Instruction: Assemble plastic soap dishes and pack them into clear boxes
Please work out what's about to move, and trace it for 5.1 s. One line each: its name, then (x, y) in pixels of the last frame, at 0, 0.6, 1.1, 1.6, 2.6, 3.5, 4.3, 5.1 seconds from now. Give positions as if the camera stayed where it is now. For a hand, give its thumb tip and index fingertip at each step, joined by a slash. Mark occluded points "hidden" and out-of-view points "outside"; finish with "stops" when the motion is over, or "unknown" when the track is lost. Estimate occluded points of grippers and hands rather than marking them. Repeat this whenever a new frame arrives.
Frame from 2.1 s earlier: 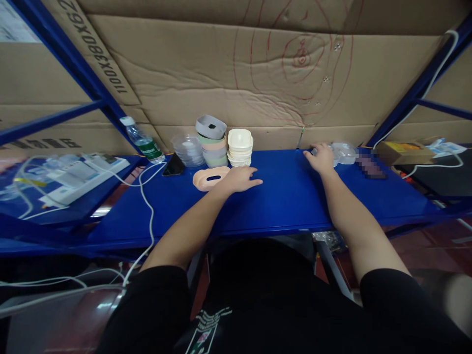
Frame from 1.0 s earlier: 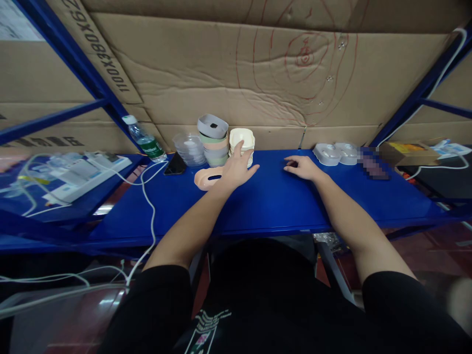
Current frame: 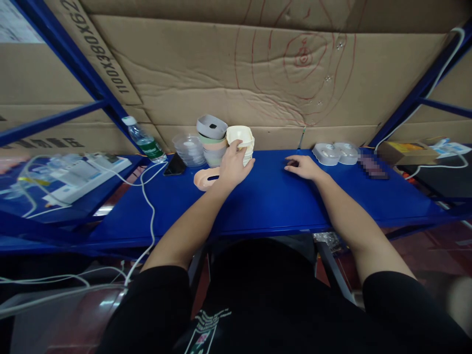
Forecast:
cream soap dish base: (240, 137) (268, 144) (271, 158) (271, 178) (269, 184) stops
pink slotted soap tray: (211, 178) (211, 178) (211, 178) (211, 178) (206, 177) (261, 150) (267, 168) (269, 177)
left hand: (252, 160)/(249, 149) (259, 167)/(264, 161) (255, 163)/(252, 149) (255, 175)/(256, 173) (235, 181)/(236, 176) (253, 150)/(247, 144) (254, 180)/(255, 174) (256, 189)/(257, 180)
right hand: (285, 168)/(283, 161) (281, 161)/(289, 137) (284, 155)/(286, 159) (281, 168)/(288, 175) (278, 176)/(289, 178) (273, 179)/(274, 149) (278, 179)/(274, 155) (280, 191)/(272, 165)

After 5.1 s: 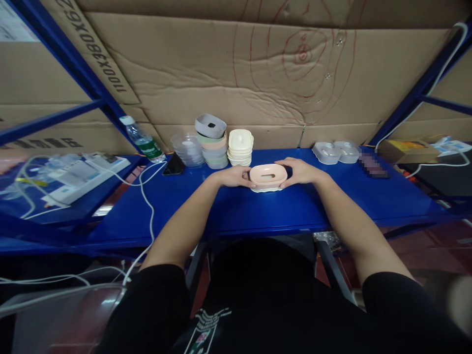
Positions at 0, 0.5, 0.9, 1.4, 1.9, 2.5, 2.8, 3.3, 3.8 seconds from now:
left hand: (255, 188)/(256, 180) (256, 189)/(256, 181) (256, 191)/(257, 181) (256, 192)/(254, 185) (256, 189)/(251, 181) (199, 144)/(196, 149) (192, 145)/(183, 142) unknown

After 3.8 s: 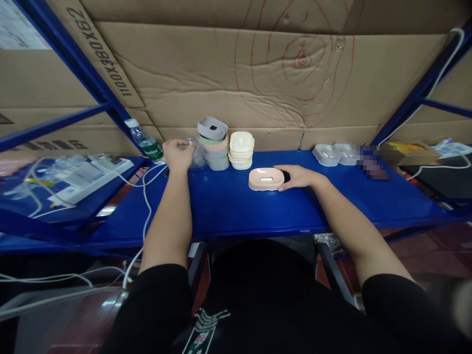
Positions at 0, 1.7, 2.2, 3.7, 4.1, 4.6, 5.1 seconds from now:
pink slotted soap tray: (266, 178) (266, 180) (266, 180) (267, 180) (268, 180) (290, 161) (293, 158)
clear plastic lid: hidden hidden (266, 161) (267, 176) (268, 175) (290, 157) (293, 155)
right hand: (279, 192)/(270, 167) (276, 178)/(274, 152) (272, 179)/(276, 141) (278, 191)/(271, 165) (277, 186)/(268, 169) (289, 167)/(292, 152) (291, 165)/(291, 156)

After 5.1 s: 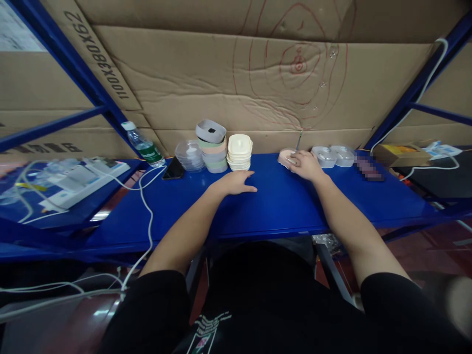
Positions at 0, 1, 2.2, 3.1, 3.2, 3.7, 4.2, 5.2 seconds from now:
pink slotted soap tray: (290, 160) (301, 156) stops
clear plastic lid: (291, 157) (302, 152) stops
cream soap dish base: (240, 145) (240, 145) (239, 143) (239, 137) (239, 137) (239, 138) (237, 138) (269, 159)
left hand: (255, 190)/(253, 172) (255, 190)/(254, 173) (237, 159)/(239, 157) (238, 158)/(237, 158) (238, 159)/(237, 158) (239, 161)/(238, 159) (239, 161)/(239, 160) (257, 165)/(253, 163)
right hand: (289, 166)/(288, 158) (291, 164)/(298, 152) (284, 166)/(286, 154) (283, 167)/(284, 155) (283, 167)/(284, 155) (283, 168)/(285, 155) (282, 168)/(284, 156) (287, 154)/(285, 153)

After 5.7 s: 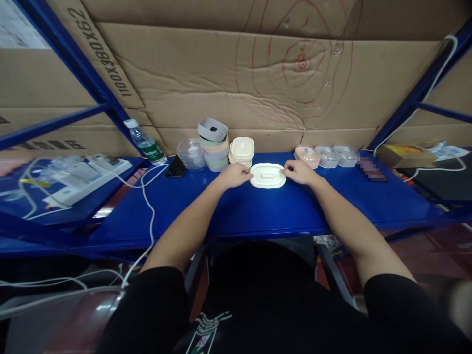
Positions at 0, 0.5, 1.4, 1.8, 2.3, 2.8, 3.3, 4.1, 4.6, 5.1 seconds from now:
cream soap dish base: (268, 176) (268, 187) stops
grey slotted soap tray: (212, 130) (212, 130) (212, 130) (213, 129) (213, 130) (225, 115) (268, 151) (265, 157) (266, 161) (267, 176)
left hand: (252, 176)/(246, 181) (251, 184)/(246, 189) (250, 171)/(248, 173) (226, 147)/(213, 129) (218, 143)/(212, 134) (225, 139)/(218, 137) (248, 152)/(245, 159) (245, 148)/(245, 159) (252, 160)/(250, 155) (258, 180)/(256, 178)
right hand: (282, 170)/(287, 173) (280, 180)/(284, 184) (278, 180)/(284, 184) (273, 179)/(284, 184) (273, 180)/(282, 182) (273, 177)/(274, 172) (280, 161)/(284, 138) (280, 158)/(281, 152) (277, 159)/(281, 159) (277, 171)/(280, 172)

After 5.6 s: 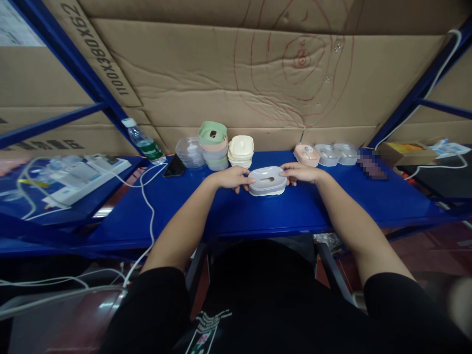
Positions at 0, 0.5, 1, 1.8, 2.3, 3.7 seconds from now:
clear plastic lid: (190, 149) (190, 149) (190, 149) (189, 147) (190, 145) (265, 171)
left hand: (257, 185)/(252, 184) (258, 185)/(253, 184) (258, 180)/(250, 187) (190, 143)/(189, 135) (198, 147)/(196, 149) (261, 174)/(256, 162)
right hand: (278, 175)/(279, 176) (278, 178)/(276, 179) (276, 179)/(278, 181) (274, 179)/(279, 181) (274, 179)/(278, 181) (277, 182)/(272, 158)

